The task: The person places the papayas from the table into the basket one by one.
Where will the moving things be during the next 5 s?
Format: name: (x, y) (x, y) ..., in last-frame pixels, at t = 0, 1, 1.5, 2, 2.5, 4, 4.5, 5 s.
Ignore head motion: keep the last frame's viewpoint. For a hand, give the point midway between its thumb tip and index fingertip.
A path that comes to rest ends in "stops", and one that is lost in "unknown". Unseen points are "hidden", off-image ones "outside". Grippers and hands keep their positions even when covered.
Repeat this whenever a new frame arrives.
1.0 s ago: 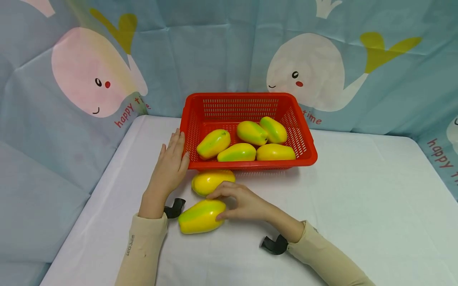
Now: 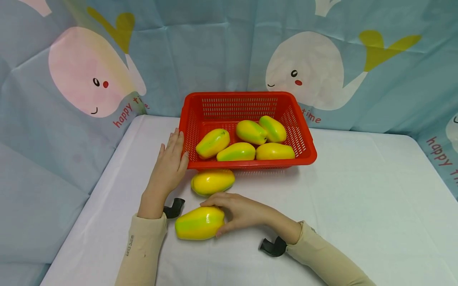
yellow-green papaya: (200, 223) (207, 212) (218, 187) (233, 161) (237, 124) (224, 99) (221, 114) (222, 121)
right hand: (203, 223) (211, 213) (225, 188) (240, 162) (244, 126) (227, 97) (222, 112) (222, 119)

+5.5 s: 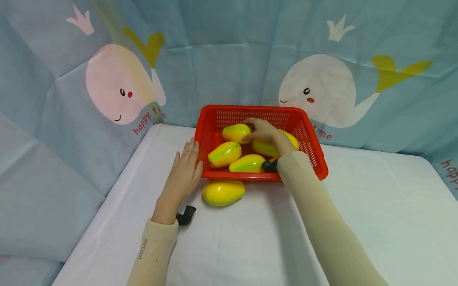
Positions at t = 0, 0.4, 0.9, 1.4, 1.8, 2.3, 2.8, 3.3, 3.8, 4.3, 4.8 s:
right hand: (237, 131) (238, 130) (248, 123) (252, 116) (242, 136) (244, 178) (238, 204) (237, 198) (235, 195) (229, 195) (225, 196)

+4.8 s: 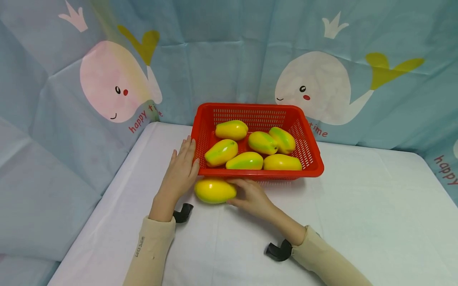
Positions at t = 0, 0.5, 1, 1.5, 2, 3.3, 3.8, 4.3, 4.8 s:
yellow-green papaya: (215, 191) (211, 191) (211, 196) (223, 201) (235, 186) (253, 148) (255, 137) (254, 143) hidden
right hand: (221, 194) (214, 192) (214, 199) (227, 203) (242, 190) (260, 150) (260, 139) (259, 141) unknown

